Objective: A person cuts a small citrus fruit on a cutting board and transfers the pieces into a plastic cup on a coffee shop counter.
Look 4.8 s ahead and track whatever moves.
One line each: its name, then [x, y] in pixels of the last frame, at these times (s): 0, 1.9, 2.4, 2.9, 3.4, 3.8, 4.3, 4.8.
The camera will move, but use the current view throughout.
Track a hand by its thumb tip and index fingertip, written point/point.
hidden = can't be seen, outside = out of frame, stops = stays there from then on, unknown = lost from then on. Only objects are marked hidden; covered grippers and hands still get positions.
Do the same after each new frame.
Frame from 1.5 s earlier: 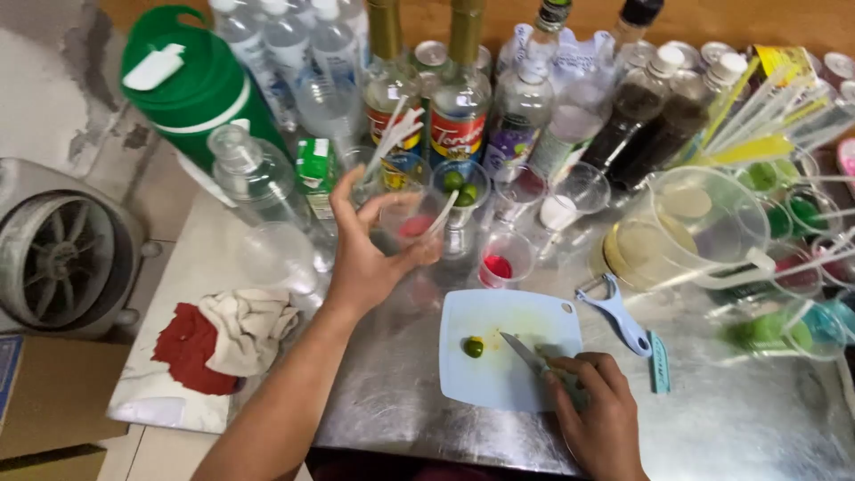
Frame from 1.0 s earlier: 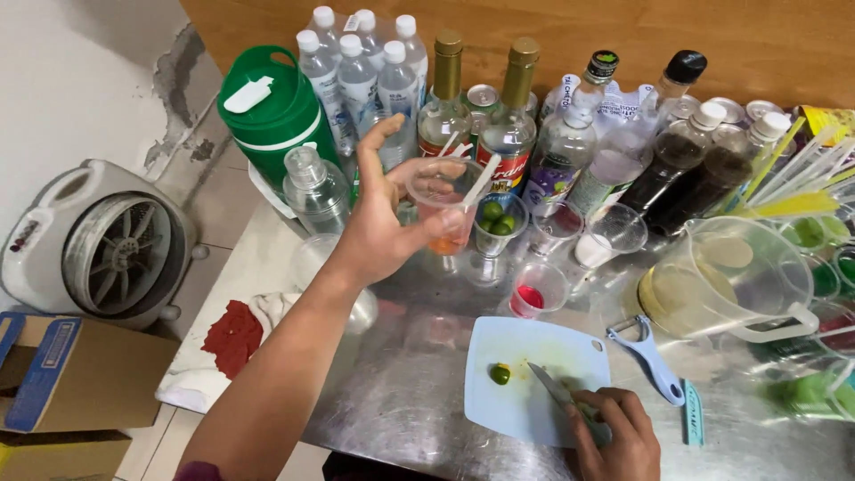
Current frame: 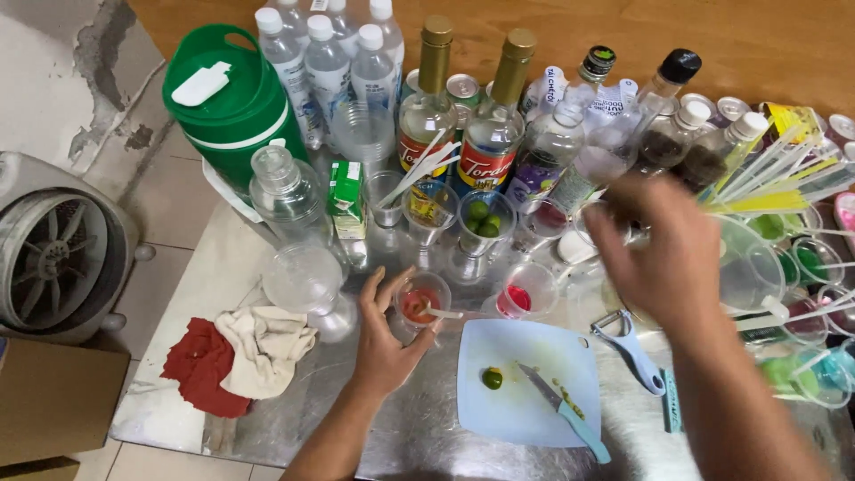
clear plastic cup with orange-red liquid: [422, 302] [432, 299] [428, 302] [447, 325] stops
small white plastic spoon: [440, 313] [440, 313] [440, 313] [457, 325] [444, 330] [457, 331] stops
left hand: [437, 326]/[384, 271] [438, 326]/[394, 276] [443, 331]/[393, 273] [467, 346]/[425, 291] stops

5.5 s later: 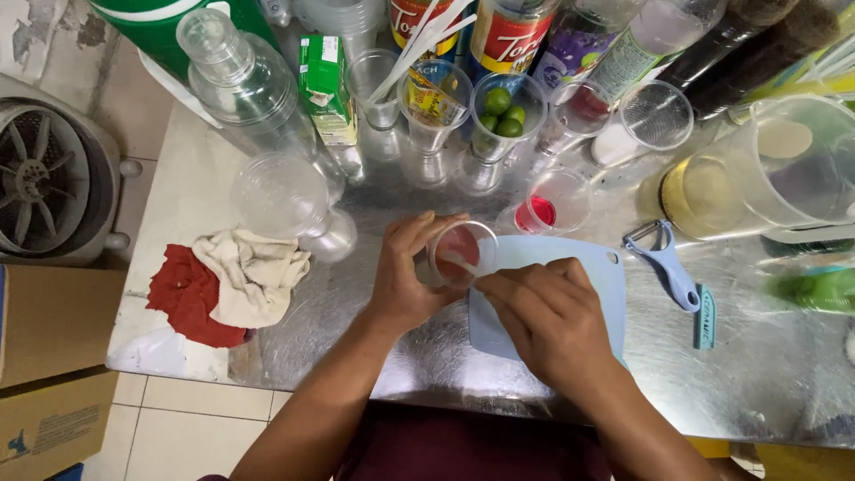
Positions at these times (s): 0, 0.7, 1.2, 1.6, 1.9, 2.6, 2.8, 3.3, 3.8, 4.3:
clear plastic cup with orange-red liquid: [461, 254] [460, 255] [461, 256] [461, 256] [458, 252] [450, 228] stops
small white plastic spoon: [466, 266] [480, 258] [473, 264] [477, 256] [473, 249] [465, 251] stops
paring knife with teal handle: hidden hidden hidden hidden hidden [585, 313] [587, 324] [581, 334] [578, 330] [612, 302]
small green citrus fruit being cut: [505, 299] [505, 299] [505, 299] [505, 299] [505, 299] [505, 299] [505, 299] [507, 296] [503, 296] [535, 302]
left hand: [480, 274]/[435, 213] [479, 274]/[435, 209] [480, 276]/[437, 211] [480, 276]/[437, 213] [480, 273]/[436, 211] [459, 272]/[394, 206] [439, 301]/[426, 285] [520, 309]/[522, 298] [508, 304]/[515, 280] [540, 312]/[548, 294]
right hand: [491, 282]/[477, 280] [505, 272]/[490, 268] [498, 277]/[487, 279] [504, 277]/[492, 276] [502, 277]/[487, 268] [579, 321]/[581, 294] [601, 355]/[609, 319] [585, 366]/[583, 336] [595, 361]/[587, 336] [621, 291]/[617, 291]

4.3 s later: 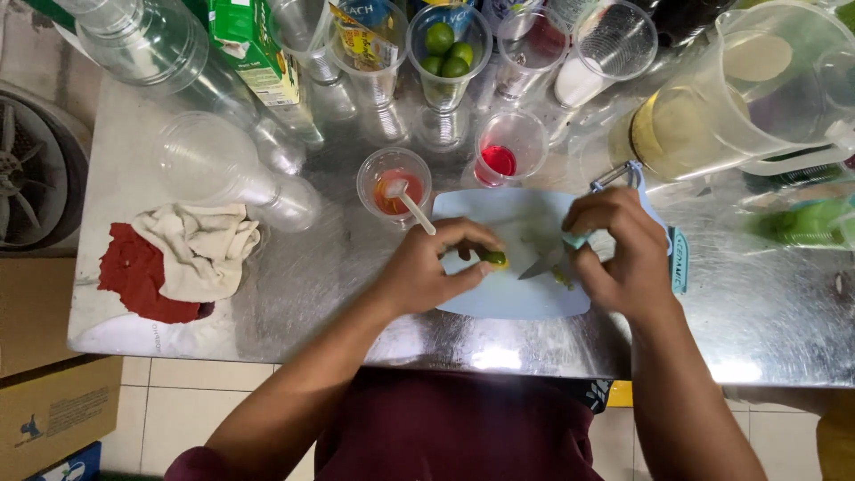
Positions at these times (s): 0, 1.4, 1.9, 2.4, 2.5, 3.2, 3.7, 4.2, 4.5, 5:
paring knife with teal handle: [558, 251] [510, 254] [509, 252] [510, 251] stops
left hand: [489, 268]/[498, 247] [477, 256]/[480, 244] [476, 257]/[477, 247] [477, 258]/[477, 247] [478, 258]/[477, 246] [471, 258]/[474, 246] [474, 257]/[477, 247] stops
right hand: [575, 240]/[570, 239] [509, 262]/[493, 241] [508, 261]/[491, 240] [511, 260]/[494, 238] [515, 258]/[498, 235] [508, 259]/[492, 235] [514, 256]/[498, 231] [511, 254]/[495, 230] [511, 254]/[495, 231] [518, 250]/[505, 226]

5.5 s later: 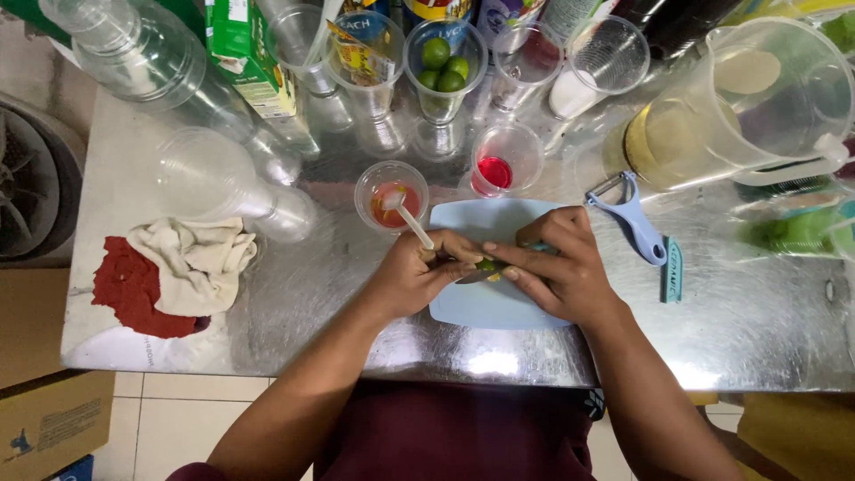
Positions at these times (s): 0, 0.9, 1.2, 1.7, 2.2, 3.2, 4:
paring knife with teal handle: [508, 263] [507, 264] [507, 263] [510, 262] [520, 260] [514, 275] [511, 281]
left hand: [471, 265]/[474, 257] [475, 266]/[479, 257] [471, 265]/[473, 247] [479, 261]/[480, 239] [490, 259]/[492, 236] [485, 257]/[491, 244] [489, 266]/[491, 254]
right hand: [507, 267]/[493, 245] [507, 270]/[489, 251] [505, 271]/[491, 255] [507, 271]/[494, 254] [521, 264]/[508, 251] [512, 282]/[515, 254] [509, 284]/[515, 271]

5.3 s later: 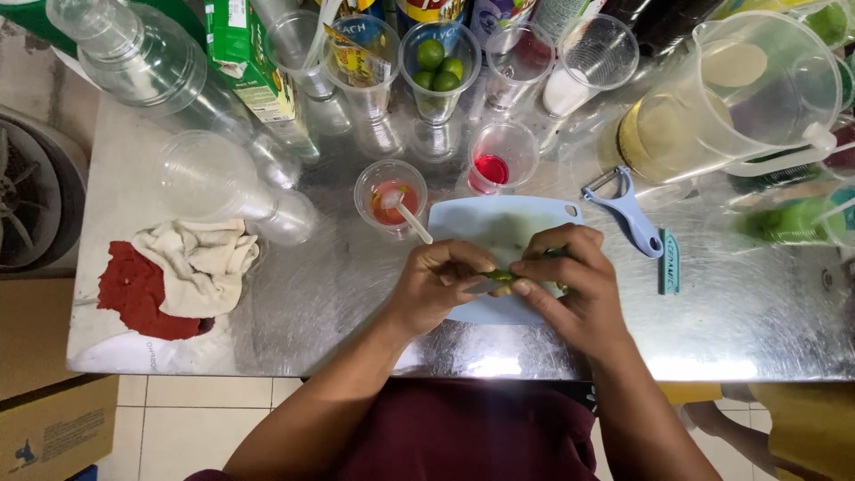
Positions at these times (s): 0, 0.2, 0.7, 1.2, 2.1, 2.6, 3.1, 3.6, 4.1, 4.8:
paring knife with teal handle: [518, 273] [519, 272] [523, 270] [515, 272] [526, 270] [539, 270] [524, 273] [527, 276] [525, 276] [554, 288]
small green citrus fruit being cut: [501, 279] [503, 280] [506, 280] [503, 281] [509, 282] [489, 270] [448, 249] [391, 191] [386, 188] [398, 192]
left hand: [500, 286]/[498, 267] [498, 284]/[498, 267] [500, 287]/[499, 266] [503, 291]/[500, 268] [501, 290]/[503, 262] [485, 278]/[485, 261] [453, 264]/[468, 245] [384, 195]/[407, 185] [365, 197]/[395, 187] [381, 197]/[398, 197]
right hand: [510, 281]/[509, 267] [514, 277]/[511, 264] [519, 274]/[517, 261] [513, 277]/[511, 266] [532, 266]/[530, 260] [541, 276]/[548, 271] [526, 281]/[533, 272] [530, 283]/[536, 272] [527, 279]/[534, 265] [457, 244]/[449, 219]

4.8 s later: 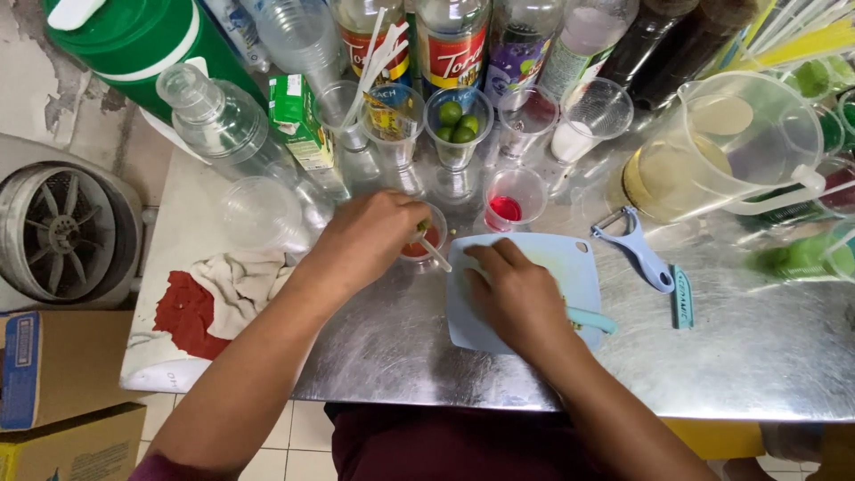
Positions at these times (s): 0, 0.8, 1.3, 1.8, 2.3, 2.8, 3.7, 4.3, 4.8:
paring knife with teal handle: [572, 315] [572, 315] [572, 315] [572, 315] [572, 315] [572, 315] [544, 308] [541, 303] hidden
small green citrus fruit being cut: [422, 226] [417, 220] [417, 217] [410, 219] [404, 217] [405, 217] [408, 223] [412, 221] [418, 218]
left hand: [407, 230]/[423, 231] [407, 230]/[427, 210] [410, 228]/[428, 203] [401, 228]/[422, 198] [397, 225]/[414, 197] [392, 223]/[399, 212] [406, 226]/[414, 219] [408, 223]/[423, 214] [413, 223]/[414, 215]
right hand: [475, 274]/[468, 252] [442, 241]/[446, 228] [466, 257]/[460, 250] [421, 232]/[427, 221] [419, 231]/[422, 227] [422, 227]/[428, 225] [554, 317]/[553, 284] [563, 326]/[555, 300] [438, 234]/[430, 210]

